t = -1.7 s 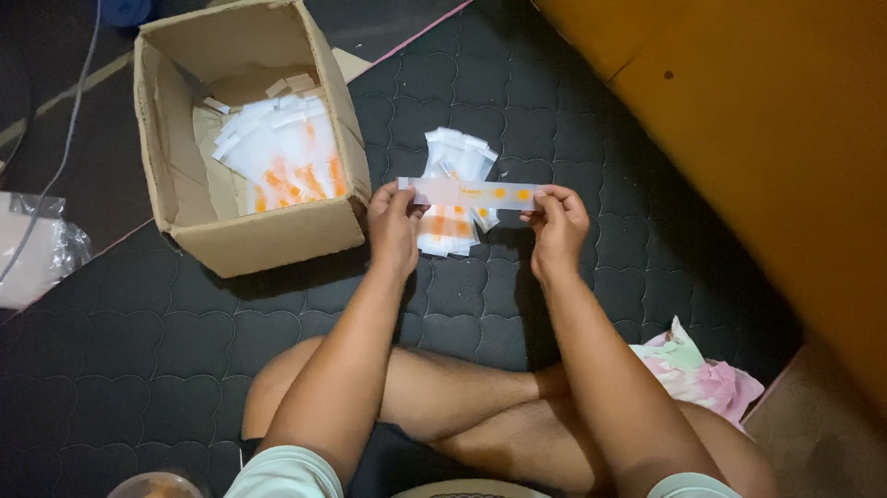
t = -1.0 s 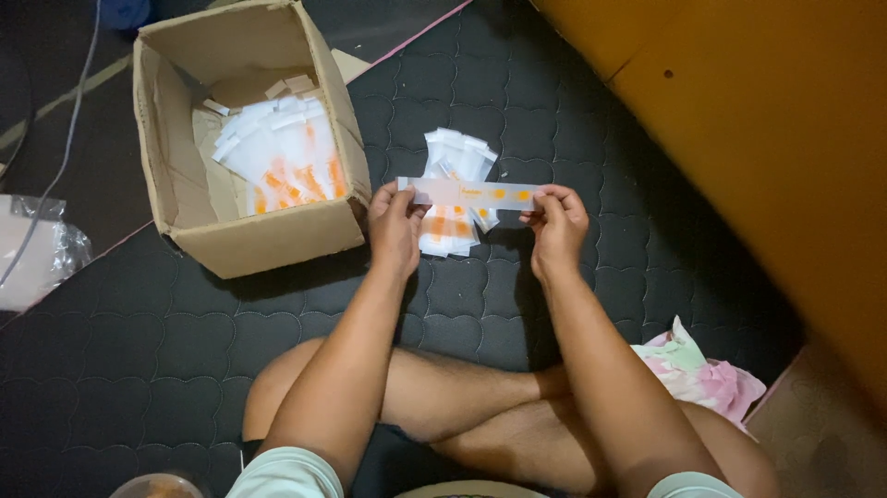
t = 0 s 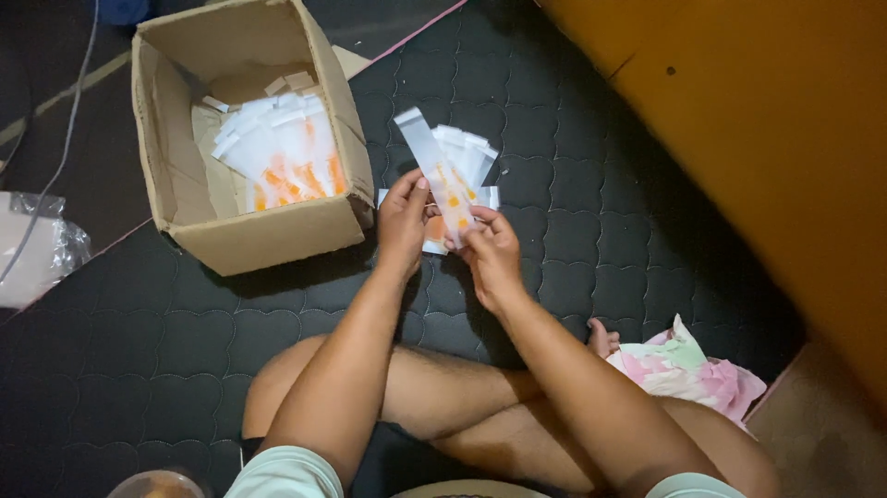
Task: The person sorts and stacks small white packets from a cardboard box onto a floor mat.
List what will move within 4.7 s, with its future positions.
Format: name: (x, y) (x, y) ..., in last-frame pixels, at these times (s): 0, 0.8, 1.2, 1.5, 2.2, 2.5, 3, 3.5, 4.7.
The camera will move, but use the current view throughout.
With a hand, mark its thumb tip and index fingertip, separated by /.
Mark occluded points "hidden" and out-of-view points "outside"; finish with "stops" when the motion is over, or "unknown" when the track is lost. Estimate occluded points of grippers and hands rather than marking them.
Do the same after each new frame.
white packet with orange print: (438, 176) (444, 191) (445, 193) (445, 193) (439, 184) (450, 197) (463, 199) (477, 193) hidden
clear packet with orange print: (474, 206) (474, 206) (474, 206) (474, 206) (471, 192) (488, 192) (508, 189) (485, 186) (381, 157)
left hand: (423, 183)/(429, 169) (429, 189)/(433, 176) (429, 189)/(433, 175) (429, 189)/(432, 176) (421, 188)/(424, 175) (434, 195)/(435, 186) (452, 194)/(453, 193) (466, 187)/(462, 189) (174, 126)/(188, 113)
right hand: (462, 231)/(471, 209) (432, 276)/(433, 245) (432, 275)/(433, 249) (432, 277)/(432, 248) (472, 222)/(481, 193) (485, 220)/(490, 192) (499, 211)/(499, 181) (491, 203)/(492, 179) (325, 168)/(327, 168)

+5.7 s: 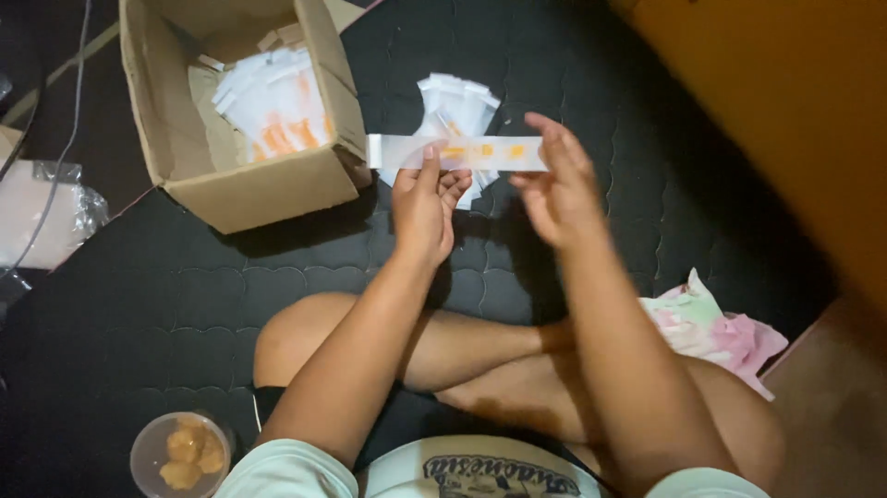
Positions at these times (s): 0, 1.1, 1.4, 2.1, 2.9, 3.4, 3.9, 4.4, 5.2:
left hand: (431, 148)/(441, 149) (412, 153)/(418, 153) (407, 148)/(415, 150) (408, 152)/(416, 151) (408, 153)/(416, 150) (409, 149)/(421, 145) (451, 142)/(453, 139) (440, 132)/(442, 133) (435, 127)/(438, 128)
right hand: (547, 133)/(536, 117) (516, 141)/(498, 135) (521, 141)/(497, 123) (521, 142)/(506, 119) (522, 144)/(508, 120) (519, 146)/(524, 117) (479, 154)/(482, 153) (455, 214)/(456, 196) (446, 238)/(443, 215)

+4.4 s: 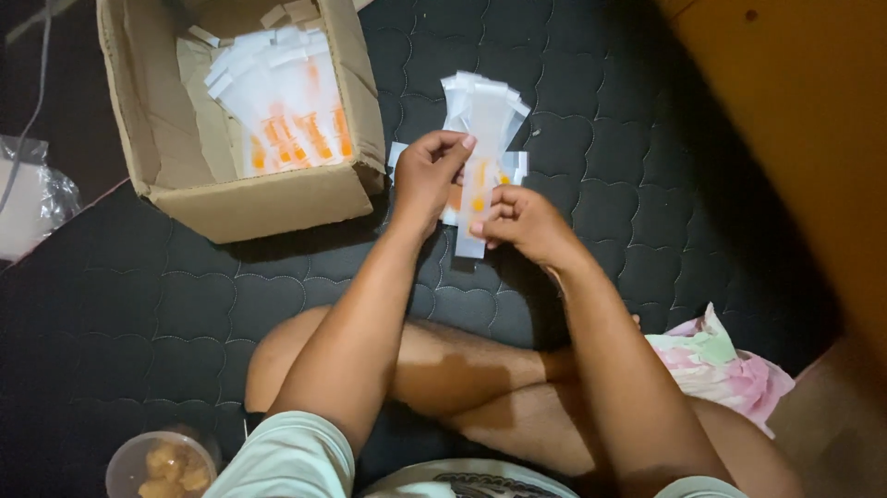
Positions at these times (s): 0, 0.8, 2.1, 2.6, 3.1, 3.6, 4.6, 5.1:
white packet with orange print: (481, 170) (475, 164) (485, 163) (528, 171) (503, 163) (497, 172) (496, 214) (511, 292)
left hand: (469, 141)/(470, 140) (464, 136)/(465, 135) (475, 142)/(477, 133) (467, 186)/(466, 174) (413, 168)/(417, 160) (412, 168)/(417, 160) (401, 210)/(407, 203) (377, 300)/(385, 283)
right hand: (476, 228)/(478, 208) (463, 250)/(461, 224) (457, 239)/(460, 209) (484, 176)/(501, 162) (562, 168)/(546, 163) (564, 180)/(545, 192) (565, 228)/(559, 238) (591, 309)/(593, 299)

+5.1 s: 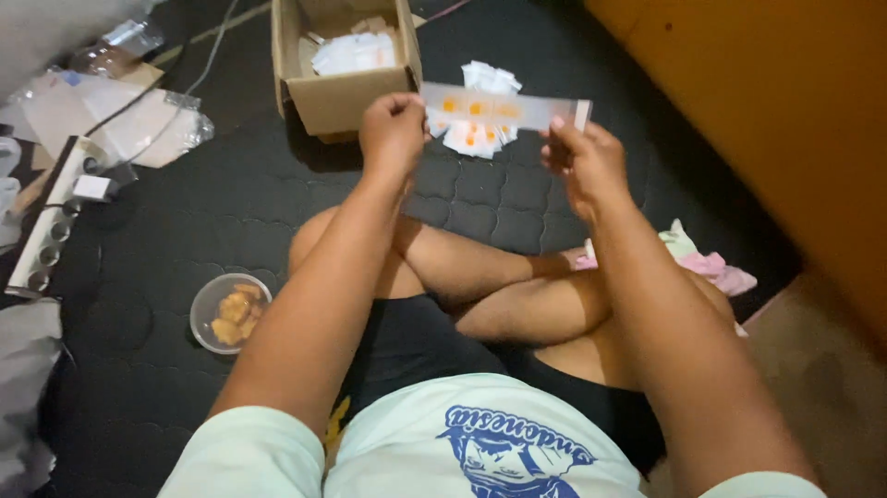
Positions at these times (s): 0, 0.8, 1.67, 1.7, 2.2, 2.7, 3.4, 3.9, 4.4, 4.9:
white packet with orange print: (504, 109) (501, 88) (508, 83) (509, 83) (508, 83) (511, 84) (514, 91) stops
left hand: (417, 108)/(423, 103) (440, 86)/(442, 89) (446, 80)/(450, 81) (446, 79)/(450, 81) (445, 81)/(449, 80) (448, 78)/(452, 80) (453, 84)/(452, 84) stops
right hand: (559, 121)/(562, 126) (547, 93)/(546, 98) (548, 89)/(551, 92) (547, 89)/(550, 92) (554, 87)/(552, 90) (582, 70)/(560, 80) (559, 91)/(566, 89) stops

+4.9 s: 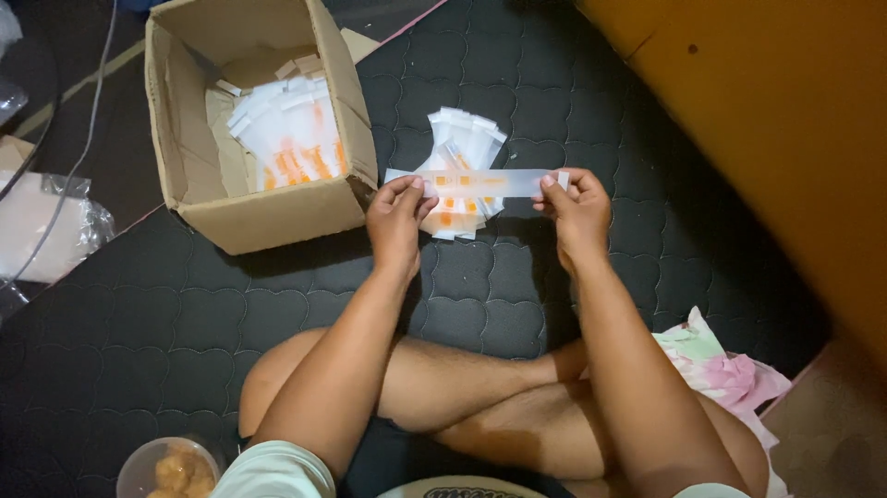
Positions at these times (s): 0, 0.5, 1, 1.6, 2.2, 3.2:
white packet with orange print: (493, 183) (486, 202) (478, 229) (470, 224) (460, 220) (484, 203)
left hand: (416, 181)/(414, 176) (424, 184)/(425, 177) (459, 192)/(456, 181) (457, 197)/(458, 197) (443, 188)/(445, 186) (445, 181)/(456, 174)
right hand: (549, 179)/(555, 172) (543, 180)/(561, 151) (484, 209)/(487, 207) (473, 217)/(477, 210) (453, 274)/(447, 252) (448, 249)/(454, 233)

